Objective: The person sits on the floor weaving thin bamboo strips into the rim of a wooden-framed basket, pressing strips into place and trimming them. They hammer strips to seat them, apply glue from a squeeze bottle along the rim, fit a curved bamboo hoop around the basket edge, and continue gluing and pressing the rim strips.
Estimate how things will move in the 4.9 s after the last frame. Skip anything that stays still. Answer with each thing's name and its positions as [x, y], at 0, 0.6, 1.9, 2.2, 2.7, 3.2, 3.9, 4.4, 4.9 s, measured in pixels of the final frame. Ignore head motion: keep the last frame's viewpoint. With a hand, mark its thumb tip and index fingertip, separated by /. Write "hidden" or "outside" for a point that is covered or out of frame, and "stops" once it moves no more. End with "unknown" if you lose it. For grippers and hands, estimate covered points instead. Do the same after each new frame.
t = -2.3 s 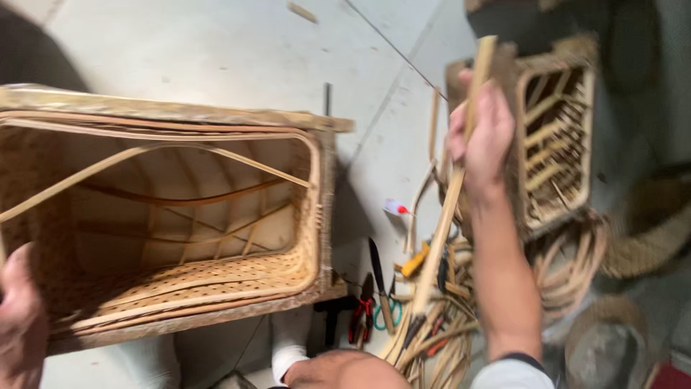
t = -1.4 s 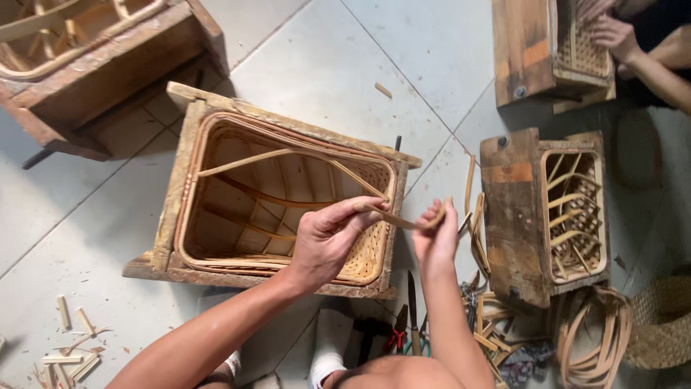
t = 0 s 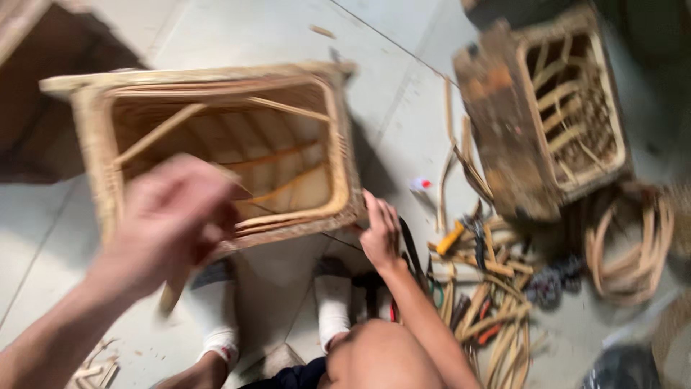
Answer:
long bamboo strip: [189, 254] [340, 256] [318, 268] [318, 265] [316, 264] [316, 262] [326, 253] [325, 251] [327, 247]
hammer: [370, 297] [369, 306] [423, 278] [419, 266] [418, 262] [417, 258] [425, 276] [421, 257] [421, 254]
left hand: [217, 177]/[233, 192] [365, 250]/[361, 253] [373, 239]/[364, 241] [376, 236]/[367, 239] [376, 231]/[368, 234] [378, 230]/[374, 234] [386, 231]/[381, 228] [385, 226]/[377, 230] [387, 225]/[378, 229]
right hand: [343, 219]/[365, 187] [363, 322]/[377, 307] [413, 274]/[411, 274] [408, 260]/[407, 260] [409, 255]/[409, 256] [407, 257]/[408, 252] [416, 272]/[415, 272] [412, 250]/[413, 245] [411, 244]/[412, 240]

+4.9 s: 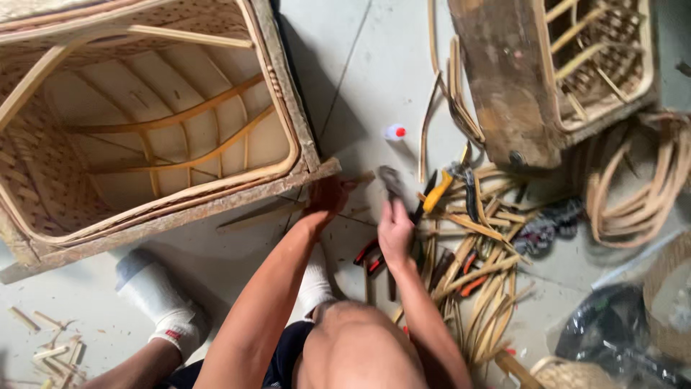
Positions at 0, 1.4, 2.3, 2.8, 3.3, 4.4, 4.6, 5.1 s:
woven basket in wooden frame: [146, 119] [146, 119] [146, 119] [146, 119] [146, 119] [182, 118] [181, 108] [177, 98]
long bamboo strip: [294, 205] [294, 202] [297, 203] [389, 209] [349, 154] [58, 88] [79, 100] [80, 94]
hammer: [393, 211] [394, 205] [401, 210] [387, 223] hidden [372, 210] stops
left hand: [359, 176]/[350, 181] [359, 176]/[345, 171] [361, 188]/[352, 191] [381, 220]/[391, 210] [361, 170]/[373, 162] [61, 187]/outside [54, 184]/outside [45, 184]/outside
right hand: [386, 197]/[387, 191] [386, 187]/[388, 185] [394, 191]/[395, 191] [372, 213]/[383, 197] [431, 205]/[426, 197] [15, 128]/outside [32, 141]/outside [64, 136]/[44, 132]

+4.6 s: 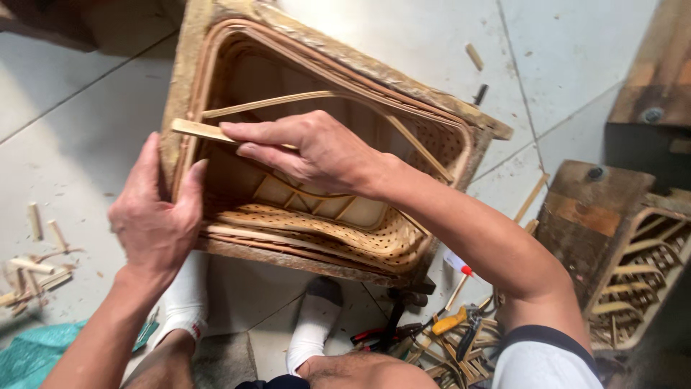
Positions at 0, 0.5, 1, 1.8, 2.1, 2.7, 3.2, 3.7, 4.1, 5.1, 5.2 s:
woven basket in wooden frame: [324, 151] [327, 150] [327, 146] [317, 149] [282, 184] [283, 199] [281, 190] [284, 193] [291, 196] [274, 208] [275, 206]
long bamboo strip: [308, 151] [311, 143] [310, 141] [322, 229] stops
short bent bamboo strip: hidden hidden hidden hidden [529, 280] [516, 258] [536, 327] [426, 266] [412, 272] [405, 287] [406, 288]
left hand: [200, 166]/[153, 135] [197, 164]/[174, 116] [195, 168]/[195, 128] [188, 174]/[166, 131] [197, 216]/[137, 164] [284, 311]/[315, 260] [284, 293]/[312, 264] [284, 299]/[303, 276] [287, 305]/[303, 283] [389, 190]/[359, 149] [388, 190]/[359, 148]
right hand: [247, 156]/[224, 127] [259, 153]/[236, 130] [257, 154]/[236, 138] [413, 242]/[429, 229] [417, 283]/[427, 263] [503, 247]/[513, 248] [568, 272]/[600, 254] [438, 206]/[457, 183] [421, 214]/[436, 193] [404, 231]/[415, 209] [405, 230]/[416, 209]

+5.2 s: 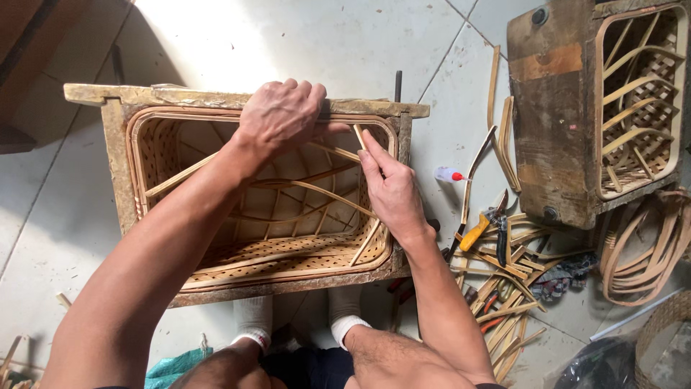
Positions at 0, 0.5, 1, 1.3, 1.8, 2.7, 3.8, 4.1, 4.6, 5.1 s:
woven basket in wooden frame: [259, 197] [239, 206] [251, 205] [263, 191] [274, 187] [274, 196] [244, 191] [245, 194] [273, 183] [278, 187]
short bent bamboo strip: [501, 149] [501, 149] [499, 137] [554, 178] [340, 203] [339, 203] [434, 138] stops
knife with dark blade: [452, 262] [452, 262] [452, 262] [452, 262] [452, 262] [452, 262] [452, 262] [458, 251] [467, 248] [384, 137]
left hand: [341, 129]/[299, 106] [301, 139]/[256, 106] [303, 139]/[255, 114] [314, 126]/[269, 96] [269, 283]/[279, 251] [278, 103]/[297, 74] [285, 124]/[254, 87] [261, 131]/[246, 86] [208, 128]/[212, 102] [272, 112]/[271, 105]
right hand: [361, 151]/[365, 128] [488, 139]/[487, 124] [492, 128]/[497, 126] [540, 127]/[543, 111] [349, 148]/[354, 120] [326, 153]/[330, 127] [430, 270]/[433, 266] [440, 250]/[452, 246] [465, 258]/[470, 252] [421, 155]/[408, 132]

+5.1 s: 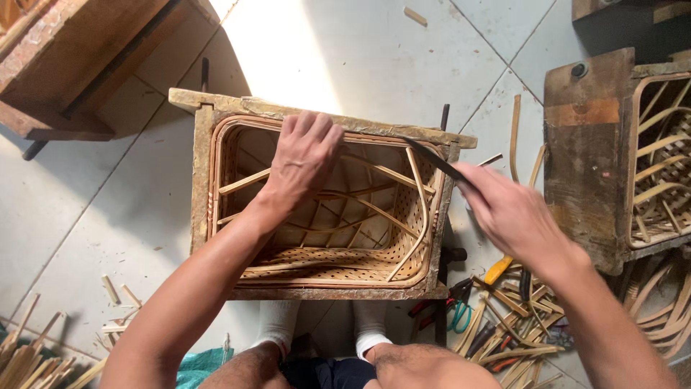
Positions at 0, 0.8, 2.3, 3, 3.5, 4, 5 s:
woven basket in wooden frame: [324, 203] [322, 206] [306, 214] [308, 205] [315, 209] [315, 203] [291, 213]
short bent bamboo strip: [486, 163] [486, 163] [468, 175] [425, 222] [395, 219] [391, 224] [396, 234]
knife with dark blade: [448, 171] [401, 119] [472, 290] stops
left hand: [328, 134]/[330, 128] [347, 165]/[311, 118] [360, 155]/[324, 124] [368, 148]/[333, 120] [375, 150]/[337, 126] [372, 147]/[336, 120] [352, 152]/[328, 120]
right hand: [467, 189]/[456, 167] [410, 120]/[415, 124] [482, 161]/[497, 177] [442, 169]/[453, 135] [399, 170]/[407, 145] [380, 170]/[385, 147] [365, 184]/[373, 156]

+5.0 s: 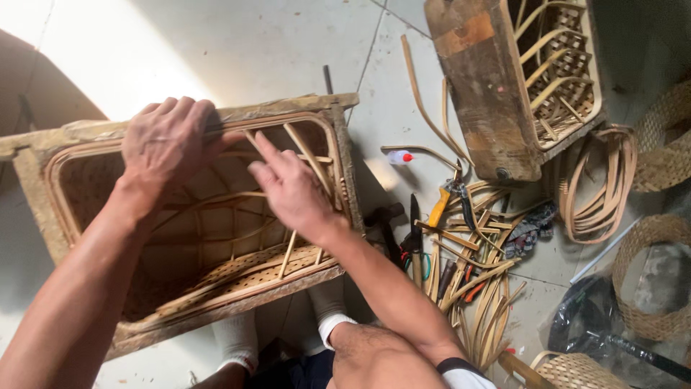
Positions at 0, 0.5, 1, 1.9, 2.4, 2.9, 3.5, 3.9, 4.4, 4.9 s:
woven basket in wooden frame: [200, 221] [206, 225] [239, 205] [241, 207] [224, 215] [225, 214] [239, 205] [264, 189] stops
short bent bamboo strip: [294, 205] [291, 181] stops
wide bent bamboo strip: [446, 119] [444, 110] [349, 180] [268, 200] [271, 209] [260, 191] stops
thin bent bamboo strip: [421, 150] [421, 150] [421, 150] [421, 150] [421, 150] [421, 150] [409, 66] [240, 198] [232, 207] [230, 217]
left hand: [242, 139]/[205, 114] [229, 325]/[228, 274] [251, 303]/[249, 274] [205, 159]/[216, 122] [200, 158]/[222, 127] [193, 224]/[195, 181] [201, 323]/[193, 295] [232, 311]/[224, 281] [242, 310]/[229, 278] [168, 153]/[185, 121]
right hand: [256, 167]/[255, 136] [433, 104]/[442, 105] [354, 120]/[352, 93] [237, 158]/[233, 134] [232, 166]/[226, 143] [350, 130]/[348, 116] [403, 51]/[401, 44] [216, 142]/[215, 106] [206, 156]/[203, 125] [189, 157]/[185, 131]

